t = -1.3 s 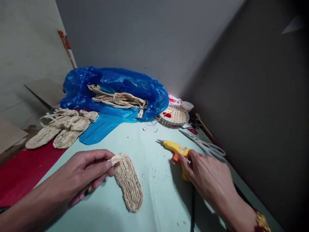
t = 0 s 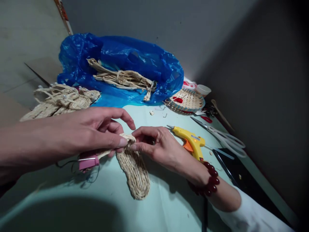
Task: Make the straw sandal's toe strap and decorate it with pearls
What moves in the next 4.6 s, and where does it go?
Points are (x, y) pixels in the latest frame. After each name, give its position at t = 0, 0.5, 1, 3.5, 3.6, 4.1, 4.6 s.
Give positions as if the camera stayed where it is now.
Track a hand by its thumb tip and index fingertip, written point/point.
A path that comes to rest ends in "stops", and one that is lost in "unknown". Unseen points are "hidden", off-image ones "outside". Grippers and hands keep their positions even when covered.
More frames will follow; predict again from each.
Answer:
woven straw sandal sole: (134, 169) (135, 172) (135, 172) (133, 172) (132, 171) (128, 166) (124, 167)
braided straw strap: (121, 142) (128, 148) (132, 149) (129, 155) (128, 156) (129, 157) (125, 159)
pink binder clip: (88, 161) (109, 159) (110, 161) (108, 167) (108, 167) (106, 168) (105, 167)
left hand: (131, 138)/(137, 131) (146, 142)/(145, 136) (146, 144)/(147, 139) (131, 163)/(116, 175) stops
right hand: (132, 146)/(130, 147) (140, 147)/(143, 149) (140, 149)/(145, 151) (151, 151)/(147, 151) (152, 154)/(147, 158) (139, 166)/(138, 171) (133, 163)/(135, 169)

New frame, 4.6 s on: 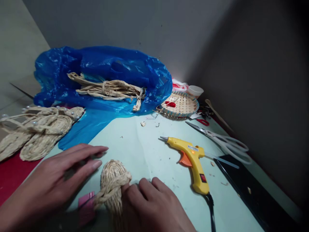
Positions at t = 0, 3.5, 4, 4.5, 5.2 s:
woven straw sandal sole: (116, 195) (110, 206) (111, 217) (119, 207) (131, 188)
braided straw strap: (113, 188) (119, 231) outside (128, 212) (134, 181)
pink binder clip: (87, 207) hidden outside outside (114, 222)
right hand: (123, 193)/(126, 199) (128, 204)/(122, 218) (133, 213)/(124, 209) (137, 192)/(131, 190) (143, 174)/(139, 160)

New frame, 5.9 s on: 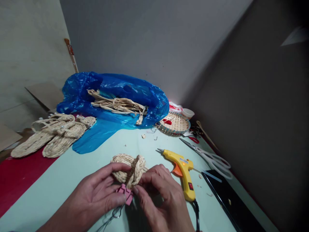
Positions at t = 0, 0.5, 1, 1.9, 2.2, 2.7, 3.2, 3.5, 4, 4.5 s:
woven straw sandal sole: (130, 169) (131, 168) (132, 171) (134, 171) (134, 172) (135, 174) (134, 172) (133, 172) (133, 173) (130, 173)
braided straw strap: (137, 171) (136, 171) (139, 174) (140, 173) (141, 175) (140, 178) (139, 175) (137, 175) (138, 174) (135, 176)
pink binder clip: (125, 194) (125, 193) (127, 199) (126, 198) (124, 199) (118, 173) (111, 147) (131, 127) (140, 128) (137, 134)
left hand: (135, 190)/(131, 169) (133, 192)/(129, 180) (136, 200)/(139, 193) (123, 199)/(119, 184) (119, 200)/(114, 199) unknown
right hand: (139, 184)/(137, 188) (133, 186)/(133, 187) (127, 187)/(137, 174) (124, 184)/(139, 176) (124, 187)/(139, 177) (128, 180)/(142, 175) (133, 183)/(139, 175) (135, 189)/(138, 178) (133, 184)/(137, 175) (133, 188)/(136, 179)

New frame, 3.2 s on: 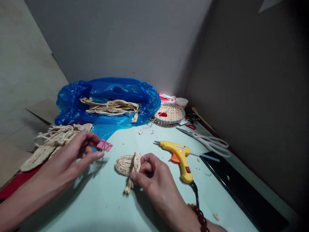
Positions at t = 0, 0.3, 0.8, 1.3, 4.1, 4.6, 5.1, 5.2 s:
woven straw sandal sole: (130, 166) (130, 166) (130, 166) (128, 167) (131, 176) (129, 176) (126, 179) (126, 179)
braided straw strap: (136, 168) (134, 167) (135, 167) (134, 169) (127, 184) (125, 185) (122, 191) (122, 192)
pink binder clip: (104, 146) (124, 126) (135, 125) (132, 132) stops
left hand: (101, 147)/(98, 142) (129, 128)/(127, 124) (137, 130)/(135, 124) (135, 128)/(133, 124) (123, 199)/(126, 203) unknown
right hand: (131, 175)/(136, 167) (133, 180)/(135, 170) (132, 176)/(135, 168) (133, 180)/(134, 171) (129, 193)/(133, 200) (131, 196)/(133, 201) (124, 203)/(130, 205) (124, 206)/(130, 207)

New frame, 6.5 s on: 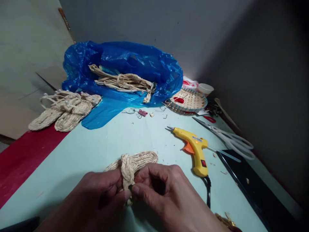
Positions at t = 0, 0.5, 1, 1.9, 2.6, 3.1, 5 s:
braided straw strap: (127, 173) (127, 177) (128, 176) (130, 175) (130, 167) (130, 168) (131, 175)
left hand: (131, 185)/(111, 205) (131, 197)/(129, 212) (138, 191)/(120, 211) (136, 196)/(123, 217) (116, 172)/(126, 167) (117, 174)/(128, 170) unknown
right hand: (134, 187)/(139, 198) (131, 202)/(139, 205) (130, 200)/(139, 205) (129, 194)/(137, 200) (121, 181)/(135, 190) (132, 177)/(133, 189) (134, 191)/(132, 194)

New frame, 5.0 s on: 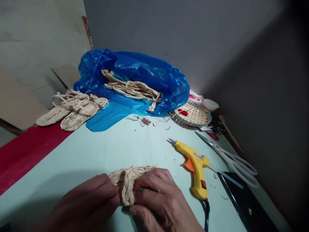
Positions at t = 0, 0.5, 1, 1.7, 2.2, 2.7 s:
woven straw sandal sole: (134, 177) (133, 179) (134, 178) (138, 183) (138, 183) (137, 191)
braided straw strap: (128, 186) (127, 187) (131, 179) (136, 178) stops
right hand: (129, 205)/(127, 208) (127, 204)/(127, 202) (138, 205)/(130, 203) (129, 218)/(131, 193) (129, 209)/(130, 187) (141, 207)/(134, 190)

